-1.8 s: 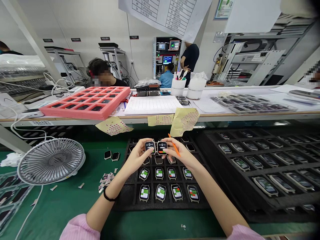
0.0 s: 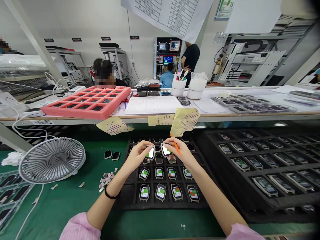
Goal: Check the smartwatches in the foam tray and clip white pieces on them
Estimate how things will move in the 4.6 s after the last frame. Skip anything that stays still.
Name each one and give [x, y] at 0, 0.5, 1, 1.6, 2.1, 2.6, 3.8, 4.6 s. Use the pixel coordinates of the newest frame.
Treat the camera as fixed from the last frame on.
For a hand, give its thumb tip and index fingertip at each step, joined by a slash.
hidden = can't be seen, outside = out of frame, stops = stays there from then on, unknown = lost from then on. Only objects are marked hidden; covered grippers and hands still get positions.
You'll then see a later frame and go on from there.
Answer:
orange stick tool: [176, 145] [175, 146] [176, 145] [173, 145] [175, 145] [173, 146] [175, 143] [167, 149]
silver smartwatch body: [166, 149] [165, 148] [167, 149] [162, 148] [164, 148] [164, 148] [166, 146] [160, 155]
left hand: [154, 146]/[154, 147] [157, 152]/[154, 146] [153, 146]/[155, 145] [154, 146]/[154, 147] [154, 147]/[155, 142] [153, 146]/[154, 142] [151, 144]/[154, 141] [155, 156]/[159, 146]
right hand: [164, 145]/[164, 144] [162, 151]/[163, 143] [162, 147]/[165, 144] [163, 147]/[161, 143] [164, 145]/[164, 142] [161, 154]/[162, 143] [165, 144]/[164, 141] [158, 153]/[156, 145]

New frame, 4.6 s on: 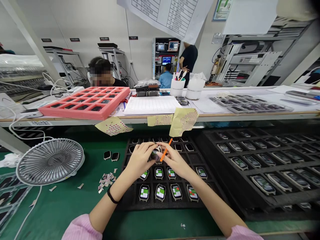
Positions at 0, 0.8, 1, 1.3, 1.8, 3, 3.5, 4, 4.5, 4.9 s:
orange stick tool: [166, 149] [168, 152] [168, 152] [171, 150] [195, 155] [195, 163] [195, 168] [191, 150] [192, 157] [194, 159]
left hand: [154, 156]/[159, 146] [156, 162]/[163, 150] [156, 162]/[163, 151] [155, 161]/[161, 149] [154, 161]/[158, 146] [155, 163]/[161, 148] [156, 162]/[160, 147] [155, 159]/[159, 145] [155, 160]/[160, 146] [157, 161]/[161, 147]
right hand: [158, 153]/[155, 145] [162, 161]/[155, 150] [159, 163]/[154, 150] [163, 155]/[159, 143] [192, 151]/[176, 159] [187, 158]/[172, 164] [185, 161]/[171, 166] [187, 146]/[176, 152] [186, 152]/[175, 162] [187, 154]/[176, 164]

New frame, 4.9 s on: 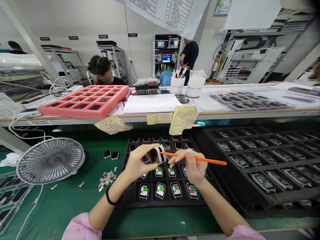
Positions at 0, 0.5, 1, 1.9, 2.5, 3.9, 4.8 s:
orange stick tool: [194, 158] [193, 159] [177, 150] [177, 148] [189, 144] [164, 168] [163, 164]
silver smartwatch body: [155, 155] [155, 155] [155, 154] [151, 148] [158, 153] [183, 158] [183, 158]
silver smartwatch body: [162, 153] [162, 153] [161, 152] [162, 148] [181, 148] [195, 158] [195, 158]
left hand: [156, 160]/[160, 146] [156, 160]/[159, 146] [155, 158]/[158, 145] [157, 154]/[151, 141] [165, 159]/[162, 147] [148, 167]/[146, 166] [145, 182]/[150, 170]
right hand: [186, 152]/[175, 163] [186, 154]/[174, 164] [166, 149]/[171, 152] [164, 145]/[175, 150] [179, 141]/[187, 145] [161, 165]/[160, 169] [156, 161]/[154, 163]

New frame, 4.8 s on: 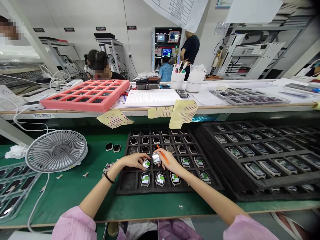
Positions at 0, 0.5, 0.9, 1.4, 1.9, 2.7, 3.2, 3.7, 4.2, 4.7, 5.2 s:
orange stick tool: [163, 155] [172, 132] [172, 133] [172, 132] [172, 133] [172, 133] [171, 134] [171, 134] [176, 131] [173, 132] [174, 133]
silver smartwatch body: [146, 164] [147, 138] [149, 136] [149, 137] [149, 137] stops
silver smartwatch body: [157, 159] [162, 133] [162, 135] [161, 135] [160, 135] [161, 135] [160, 136] [160, 135] [166, 131] [162, 131] [162, 133]
left hand: [146, 171]/[151, 161] [149, 140]/[149, 134] [149, 134]/[151, 135] [150, 134]/[152, 136] [152, 138]/[153, 135] [152, 138]/[152, 134] [152, 137]/[152, 134] [150, 136]/[151, 133] [149, 136]/[151, 133] [150, 137]/[151, 132] [153, 142]/[152, 133]
right hand: [156, 152]/[154, 154] [162, 136]/[160, 129] [162, 137]/[161, 132] [163, 135]/[160, 132] [163, 135]/[159, 132] [162, 135]/[160, 133] [161, 136]/[159, 134] [162, 136]/[160, 133] [166, 142]/[165, 129] [164, 136]/[162, 129] [163, 135]/[163, 130]

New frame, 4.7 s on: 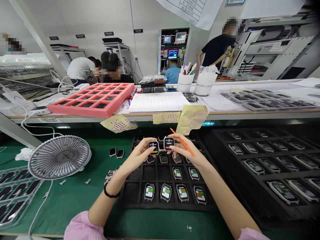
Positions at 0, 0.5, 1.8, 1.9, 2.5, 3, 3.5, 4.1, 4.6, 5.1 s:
orange stick tool: [182, 142] [182, 143] [182, 143] [182, 143] [181, 143] [182, 143] [182, 142] [182, 143] [179, 144] [172, 152]
silver smartwatch body: [154, 147] [153, 147] [154, 151] [153, 152] [154, 150] [153, 154] [156, 148] [153, 153] [157, 150] [157, 156]
silver smartwatch body: [169, 143] [170, 145] [170, 146] [170, 146] [169, 147] [172, 148] [170, 146] [173, 149] [168, 148] [163, 152]
left hand: [155, 147]/[157, 141] [159, 153]/[157, 142] [157, 147]/[159, 143] [156, 146]/[159, 145] [160, 155]/[158, 144] [158, 146]/[158, 149] [158, 150]/[160, 141] [159, 146]/[158, 148] [162, 159]/[161, 142] [157, 157]/[163, 147]
right hand: [171, 147]/[169, 138] [170, 145]/[169, 139] [170, 146]/[169, 141] [170, 144]/[169, 141] [168, 153]/[168, 142] [170, 143]/[171, 143] [170, 145]/[169, 141] [170, 142]/[171, 144] [168, 143]/[167, 144] [160, 154]/[158, 145]

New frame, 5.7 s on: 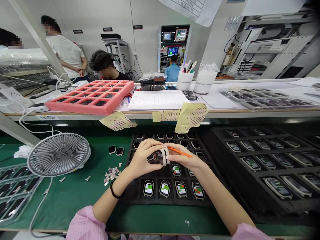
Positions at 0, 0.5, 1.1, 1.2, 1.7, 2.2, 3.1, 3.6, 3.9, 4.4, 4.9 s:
orange stick tool: [179, 152] [178, 154] [204, 148] [201, 151] [201, 156] [198, 156] [183, 151] [177, 152] [178, 151] [182, 150] [181, 151]
silver smartwatch body: [160, 157] [160, 158] [157, 153] [157, 153] [159, 155] [159, 154] [157, 152] [159, 149] [160, 147] [155, 146] [153, 147]
silver smartwatch body: [166, 155] [166, 155] [164, 151] [164, 151] [165, 153] [165, 152] [164, 150] [165, 147] [167, 146] [167, 146] [166, 148]
left hand: [160, 160]/[167, 148] [161, 161]/[168, 149] [158, 157]/[163, 143] [159, 158]/[163, 144] [160, 158]/[164, 145] [160, 158]/[165, 144] [159, 155]/[162, 143] [163, 154]/[165, 145] [162, 154]/[167, 149] [159, 152]/[155, 138] [156, 153]/[152, 139]
right hand: [167, 158]/[159, 149] [163, 162]/[158, 149] [196, 143]/[180, 147] [191, 146]/[177, 152] [186, 150]/[172, 157] [185, 151]/[171, 160] [169, 150]/[176, 152] [163, 152]/[175, 153] [163, 152]/[176, 153] [170, 145]/[178, 152] [167, 146]/[177, 153]

